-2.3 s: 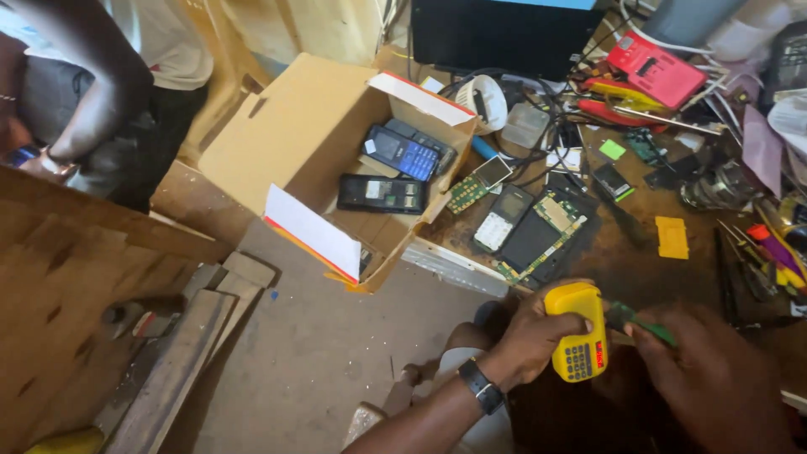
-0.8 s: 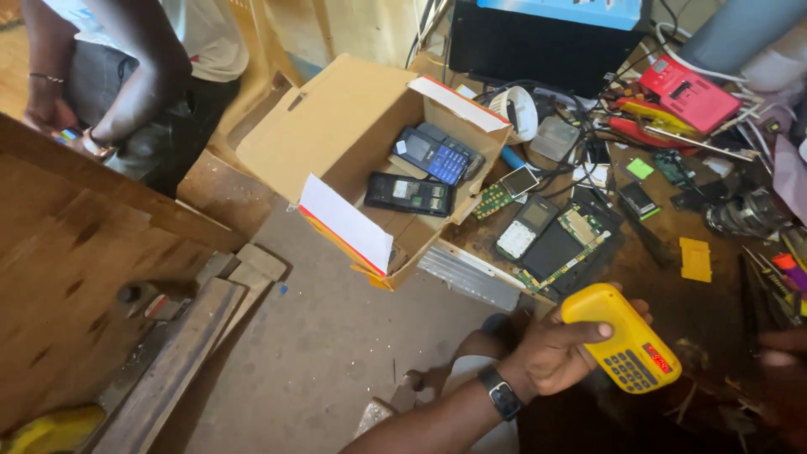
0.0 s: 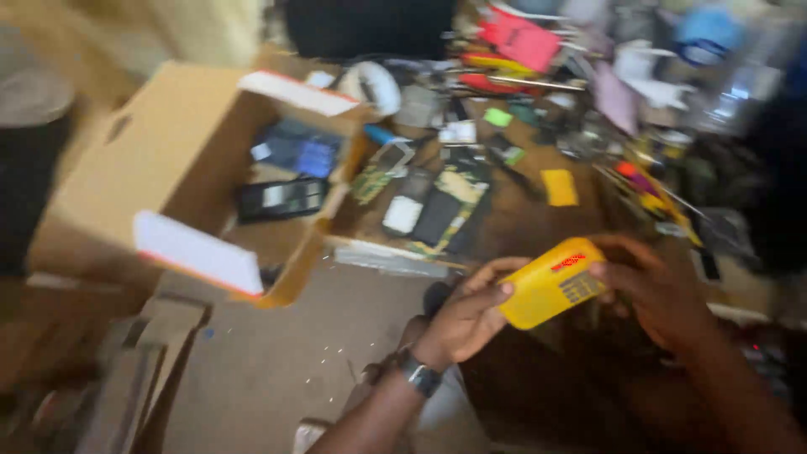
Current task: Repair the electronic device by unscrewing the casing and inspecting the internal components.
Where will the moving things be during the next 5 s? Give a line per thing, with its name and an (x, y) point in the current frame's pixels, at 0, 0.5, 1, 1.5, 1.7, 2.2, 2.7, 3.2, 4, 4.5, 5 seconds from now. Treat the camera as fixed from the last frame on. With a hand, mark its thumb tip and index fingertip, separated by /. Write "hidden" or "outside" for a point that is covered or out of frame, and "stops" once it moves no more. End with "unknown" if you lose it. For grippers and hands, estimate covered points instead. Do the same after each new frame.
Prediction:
yellow portable radio with keypad: (554, 284) (519, 308) (519, 309) (516, 304) (511, 304) (508, 335) (506, 339) (495, 331) (502, 325) (500, 321) (492, 314)
green-handled screwdriver: hidden (576, 182) (557, 176) (552, 169) (536, 234) (500, 288) (507, 294) (511, 291) (511, 305) (539, 277) (556, 270)
left hand: (511, 288)/(526, 264) (521, 279)/(547, 280) (488, 258)/(550, 276) (484, 253)/(546, 269) (475, 252)/(541, 284) (479, 272)/(532, 291) (480, 271)/(537, 302) (470, 275)/(523, 291) (472, 277)/(521, 290) (469, 276)/(525, 288) (456, 262)/(524, 278)
right hand: (594, 268)/(587, 248) (560, 186)/(558, 185) (550, 177)/(560, 184) (537, 170)/(532, 179) (521, 238)/(514, 243) (504, 289)/(492, 278) (503, 292)/(493, 284) (499, 291)/(499, 279) (513, 288)/(497, 282) (530, 284)/(524, 265) (565, 277)/(552, 261)

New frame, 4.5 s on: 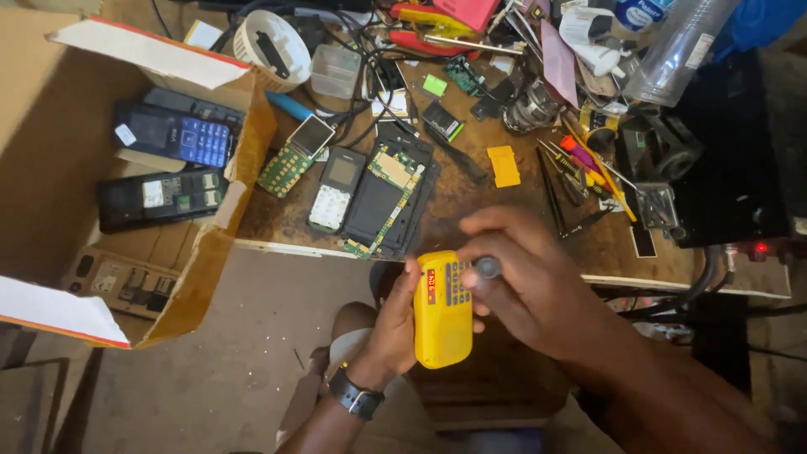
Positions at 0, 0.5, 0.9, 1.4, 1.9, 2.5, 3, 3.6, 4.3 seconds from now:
yellow portable radio with keypad: (443, 309) (434, 302) (427, 289) stops
green-handled screwdriver: (480, 267) (499, 262) (478, 275) (468, 267) (456, 268) (461, 270) (441, 264) (465, 264) (474, 266)
left hand: (407, 264)/(467, 270) (392, 249)/(466, 259) (382, 243)/(455, 250) (383, 246)/(458, 253) (397, 242)/(445, 230) (399, 239)/(446, 236) (400, 239)/(446, 240) (404, 238)/(450, 240) (423, 259)/(446, 237)
right hand: (471, 278)/(464, 253) (509, 272)/(494, 250) (482, 290)/(489, 260) (477, 284)/(479, 260) (467, 286)/(471, 270) (462, 278)/(453, 255) (441, 263)/(450, 267) (461, 261)/(460, 263) (468, 270)/(468, 261)

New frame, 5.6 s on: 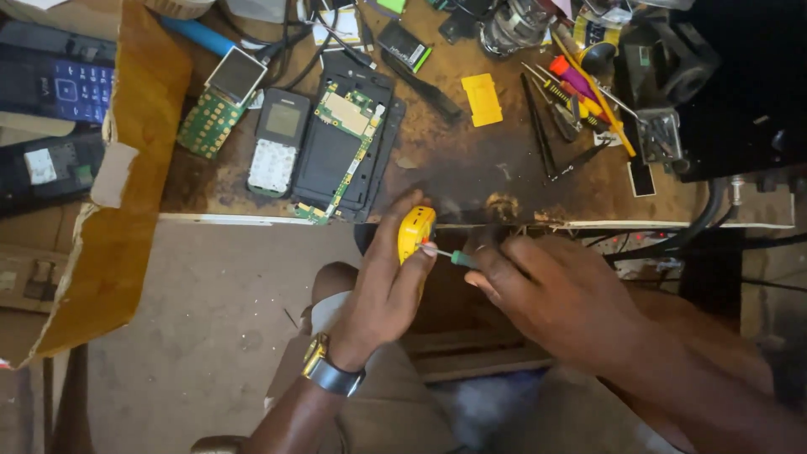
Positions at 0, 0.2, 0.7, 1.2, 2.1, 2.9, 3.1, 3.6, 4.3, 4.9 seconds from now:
yellow portable radio with keypad: (415, 237) (414, 237) (414, 245) (416, 249) (415, 254) (419, 257) (420, 258) (421, 260) (422, 263) (429, 265)
left hand: (422, 247)/(419, 194) (421, 244)/(418, 196) (422, 239)/(420, 194) (425, 240)/(423, 198) (422, 245)/(425, 202) (427, 242)/(430, 201) (426, 244)/(430, 204) (427, 247)/(430, 204) (430, 245)/(430, 202) (437, 247)/(436, 201)
right hand: (471, 283)/(471, 247) (462, 286)/(478, 257) (462, 277)/(477, 258) (473, 270)/(470, 255) (462, 276)/(487, 273) (472, 268)/(482, 264) (468, 277)/(480, 260) (484, 267)/(479, 265) (469, 266)/(482, 260) (475, 277)/(491, 269)

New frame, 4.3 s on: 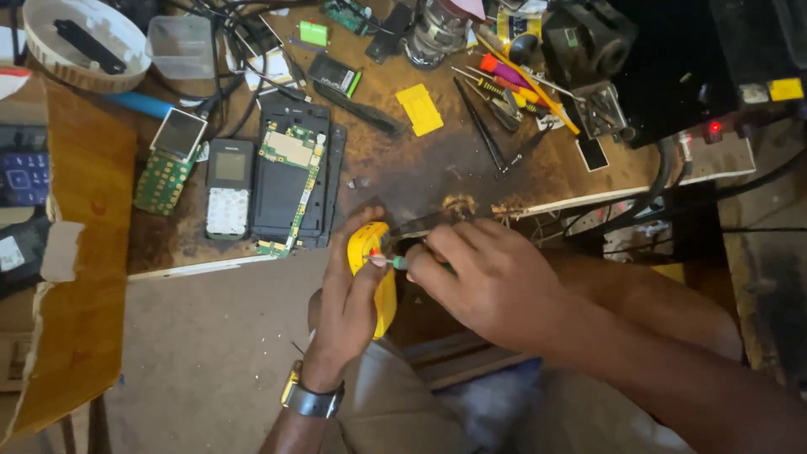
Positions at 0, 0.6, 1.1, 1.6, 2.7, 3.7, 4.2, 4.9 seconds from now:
yellow portable radio with keypad: (373, 272) (380, 273) (385, 285) (382, 287) (386, 272) (385, 272) (388, 275) (390, 267)
green-handled screwdriver: (403, 262) (411, 265) (417, 282) (406, 287) (412, 254) (413, 257) (423, 257) (421, 251)
left hand: (375, 253)/(373, 213) (382, 254)/(378, 211) (388, 263)/(392, 221) (383, 266)/(386, 220) (385, 244)/(385, 208) stops
right hand: (408, 267)/(421, 259) (417, 276)/(429, 266) (415, 304)/(440, 290) (411, 305)/(431, 291) (417, 268)/(423, 240) (415, 272)/(429, 252) (416, 272)/(430, 257) (427, 262)/(432, 254)

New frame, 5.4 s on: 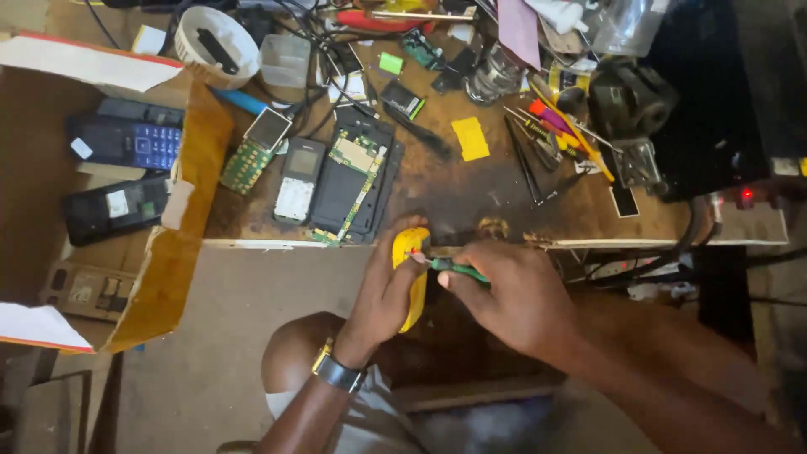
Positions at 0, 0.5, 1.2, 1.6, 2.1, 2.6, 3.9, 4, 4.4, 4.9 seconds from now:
yellow portable radio with keypad: (411, 275) (407, 275) (407, 272) (414, 280) (404, 287) (399, 279) (398, 303) (399, 299) (403, 292) (411, 288)
green-handled screwdriver: (454, 267) (435, 264) (438, 265) (485, 216) hidden hidden (500, 146) stops
small black brush: (422, 134) (422, 134) (422, 134) (422, 134) (422, 134) (404, 133) hidden hidden hidden hidden
left hand: (417, 255)/(417, 214) (411, 256)/(415, 216) (409, 256)/(415, 219) (423, 262)/(421, 220) (372, 248)/(409, 223) (367, 247)/(396, 227) (392, 267)/(420, 246) (392, 272)/(413, 238) (396, 268)/(419, 233) (413, 277)/(433, 243)
right hand: (448, 271)/(457, 272) (448, 278)/(451, 273) (453, 282)/(450, 254) (491, 233)/(484, 197) (462, 161)/(465, 134) (449, 160)/(441, 142) (387, 260)/(367, 252) (397, 263)/(369, 243) (406, 245)/(385, 236) (418, 249)/(393, 229)

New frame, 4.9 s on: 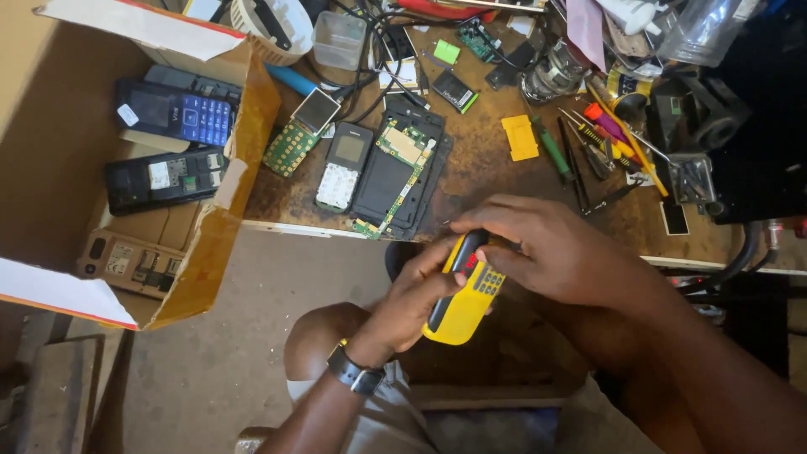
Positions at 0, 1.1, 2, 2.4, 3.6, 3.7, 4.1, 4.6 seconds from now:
yellow portable radio with keypad: (464, 290) (467, 295) (473, 301) (483, 271) (495, 249) stops
left hand: (467, 278)/(485, 246) (466, 291)/(489, 255) (474, 306)/(489, 270) (457, 277)/(470, 248) (451, 252)/(466, 231) (452, 256)/(466, 233) stops
right hand: (480, 252)/(453, 228) (486, 255)/(456, 238) (484, 278)/(466, 250) (514, 255)/(505, 233) (523, 211)/(511, 219) (519, 214)/(507, 217) (517, 217)/(506, 226) (513, 228)/(504, 219)

